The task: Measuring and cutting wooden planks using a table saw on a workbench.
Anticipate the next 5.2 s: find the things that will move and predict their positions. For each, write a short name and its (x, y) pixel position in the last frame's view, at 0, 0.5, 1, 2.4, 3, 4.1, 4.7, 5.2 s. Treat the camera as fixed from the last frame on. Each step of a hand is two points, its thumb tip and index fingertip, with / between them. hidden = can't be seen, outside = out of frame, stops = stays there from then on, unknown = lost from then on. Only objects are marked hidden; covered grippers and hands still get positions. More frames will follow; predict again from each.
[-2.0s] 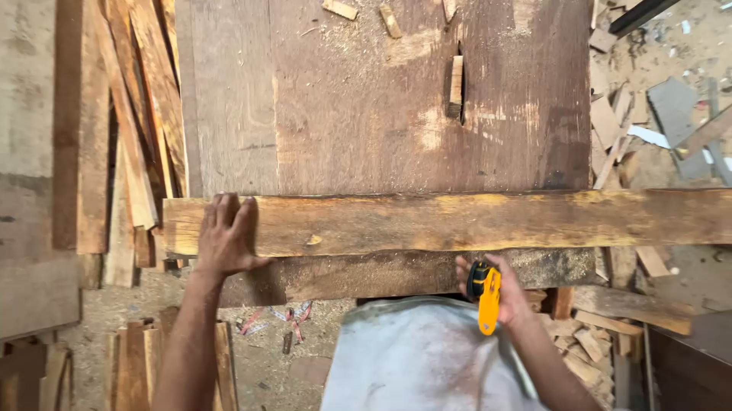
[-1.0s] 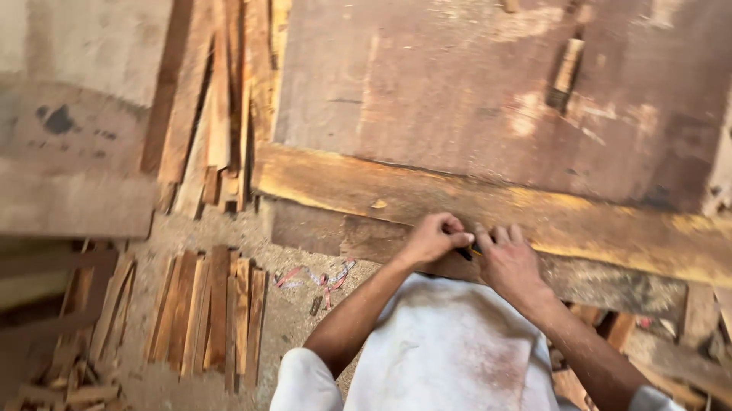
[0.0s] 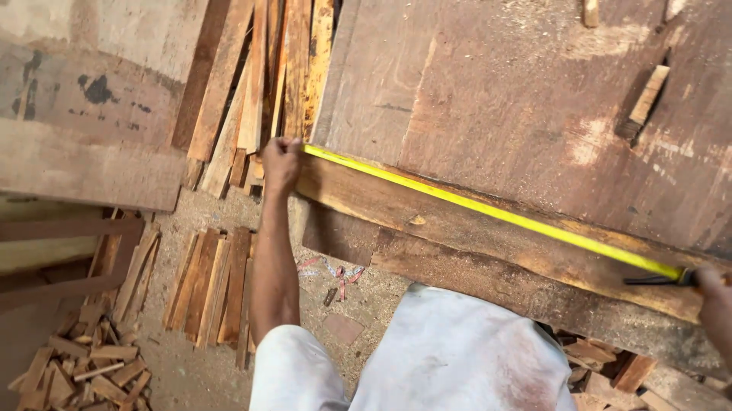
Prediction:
yellow and black tape measure: (690, 276) outside (722, 272) (707, 255) stops
left hand: (299, 139)/(295, 146) (313, 143)/(304, 148) (299, 144)/(295, 150) (552, 282)/(540, 221) (567, 278)/(554, 216) (546, 266)/(518, 205) (542, 266)/(515, 205) (540, 264)/(517, 205)
right hand: (696, 280)/(689, 282) (694, 272)/(703, 243) (652, 279)/(658, 267) (647, 268)/(652, 229) stops

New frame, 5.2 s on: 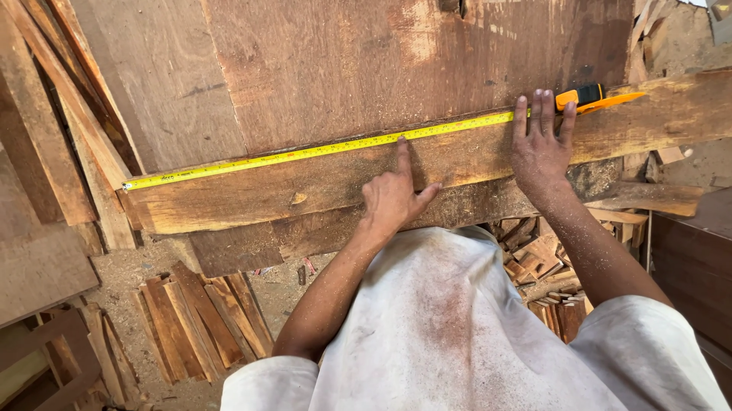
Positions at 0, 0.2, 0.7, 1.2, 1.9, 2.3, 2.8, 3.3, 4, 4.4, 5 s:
yellow and black tape measure: (580, 98) (579, 96) (577, 95) (573, 98) (572, 97) (572, 98) (651, 56) outside outside stops
long wooden plank: (437, 158) (437, 158) (437, 158) (432, 159) (440, 157) (445, 158) (475, 126) (495, 78) (474, 70) (479, 68) (493, 62)
left hand: (439, 188)/(394, 138) (438, 186)/(393, 139) (350, 217)/(315, 145) (324, 220)/(299, 152) (325, 216)/(292, 149) (306, 220)/(288, 156) (353, 178)/(339, 105) (359, 142)/(345, 59) (354, 128)/(339, 48) (354, 129)/(337, 45) (349, 130)/(335, 43)
right hand: (531, 140)/(525, 96) (533, 137)/(526, 95) (489, 171)/(512, 105) (482, 185)/(499, 109) (484, 193)/(496, 115) (482, 191)/(495, 117) (532, 166)/(558, 75) (563, 119)/(591, 17) (558, 109)/(591, 3) (559, 109)/(587, 1) (556, 105)/outside

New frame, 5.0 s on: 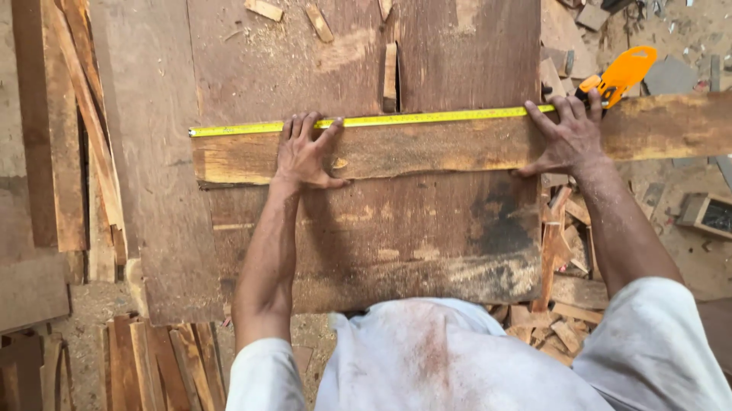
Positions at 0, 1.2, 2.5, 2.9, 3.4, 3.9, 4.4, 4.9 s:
yellow and black tape measure: (597, 87) (534, 195) (502, 212) (465, 321) (425, 327) (427, 315) (427, 301) (340, 278)
long wooden plank: (463, 142) (472, 193) (454, 200) (449, 192) (440, 186) (443, 184) (447, 179) (423, 178)
left hand: (347, 189)/(341, 122) (325, 243)/(313, 180) (323, 245)/(305, 175) (332, 238)/(313, 176) (347, 228)/(325, 168) (348, 227)/(324, 166) (348, 225)/(326, 166) (345, 221)/(322, 161)
right hand: (523, 180)/(532, 103) (505, 197)/(483, 180) (505, 216)/(495, 208) (456, 305)/(455, 298) (418, 314)/(422, 308) (421, 318)/(429, 300) (421, 299)/(428, 283) (342, 264)/(346, 258)

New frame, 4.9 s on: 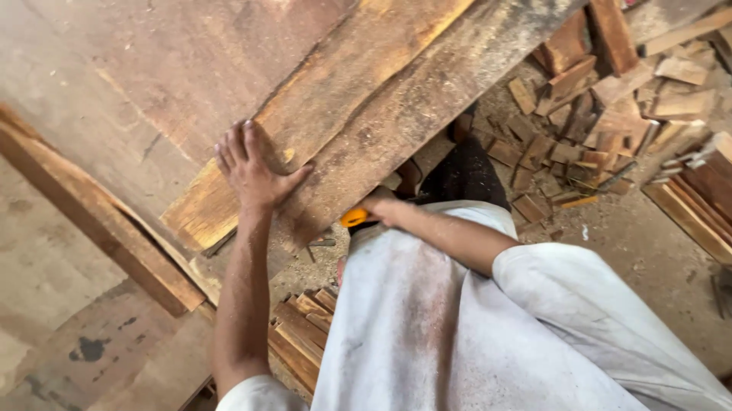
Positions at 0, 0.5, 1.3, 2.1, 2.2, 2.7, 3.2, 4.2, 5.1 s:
yellow and black tape measure: (356, 216) (318, 237) stops
long wooden plank: (360, 63) (361, 47) (377, 45) (329, 58) (343, 51) (322, 22) outside outside outside
short wooden board with a knot: hidden hidden hidden hidden hidden hidden hidden (160, 97) (332, 217)
left hand: (311, 166)/(245, 121) (303, 169)/(231, 124) (295, 169)/(229, 130) (287, 145)/(228, 117) (298, 135)/(238, 105) (287, 117)/(221, 80) (274, 100)/(202, 58) (254, 88)/(164, 35) (246, 210)/(282, 175)
right hand: (349, 202)/(352, 193) (381, 216)/(384, 197) (434, 73)/(387, 11) (425, 47)/outside (418, 61)/outside (391, 32)/outside (381, 6)/outside outside (375, 177)/(305, 133)

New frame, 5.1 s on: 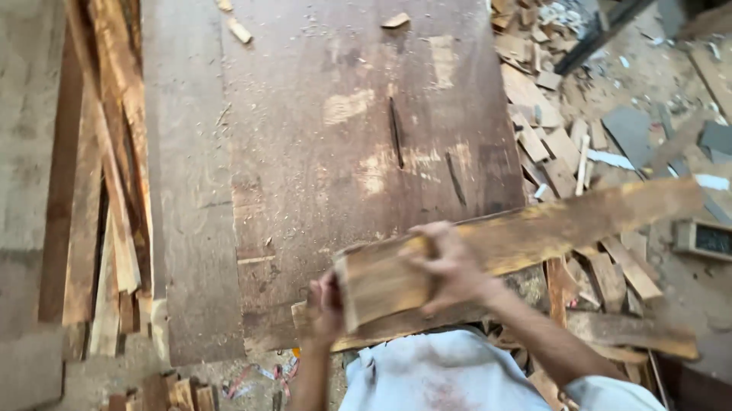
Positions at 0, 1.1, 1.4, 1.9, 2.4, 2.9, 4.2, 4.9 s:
long wooden plank: (520, 237) (441, 218) (431, 217) (457, 222) (448, 218) (470, 216) (512, 154) (566, 134)
short wooden board with a knot: (377, 326) (372, 299) (372, 298) (346, 237) (343, 234) (349, 233) (339, 175) (337, 155)
left hand: (314, 281)/(348, 272) (241, 206)/(236, 209) (250, 229)/(242, 230) (271, 235)/(259, 244) (256, 227)/(246, 241) (257, 225)/(243, 235) (350, 213)/(371, 153) (350, 190)/(370, 131)
right hand: (422, 316)/(399, 260) (414, 321)/(383, 270) (415, 332)/(390, 276) (372, 271)/(354, 216) (393, 270)/(370, 207) (394, 269)/(374, 207) (481, 200)/(472, 147) (478, 180)/(472, 130)

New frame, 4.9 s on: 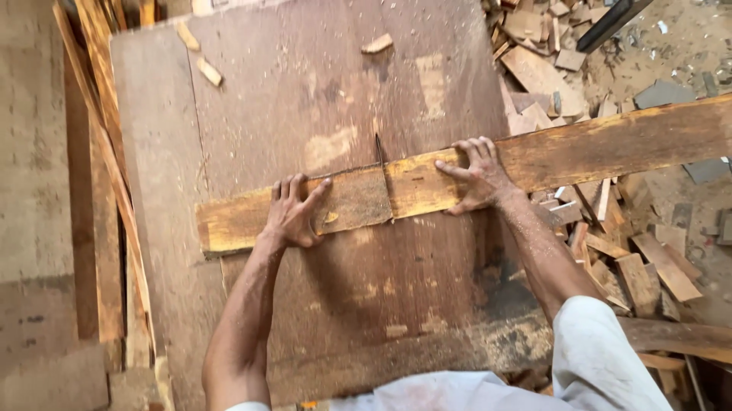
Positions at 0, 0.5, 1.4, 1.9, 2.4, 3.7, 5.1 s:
long wooden plank: (538, 160) (563, 169) (439, 275) (454, 285) (457, 283) (457, 239) (521, 226)
short wooden board with a knot: (295, 210) (275, 218) (352, 378) (327, 313) (332, 300) (309, 270) (311, 279)
left hand: (317, 241)/(327, 179) (303, 225)/(290, 173) (226, 329)/(214, 327) (250, 318)/(228, 320) (254, 299)/(245, 314) (328, 304)/(347, 240) (338, 269)/(346, 225)
right hand: (451, 215)/(437, 163) (451, 199)/(444, 147) (400, 409)/(372, 333) (415, 332)/(383, 269) (409, 326)/(379, 268) (461, 275)/(446, 219) (464, 255)/(442, 212)

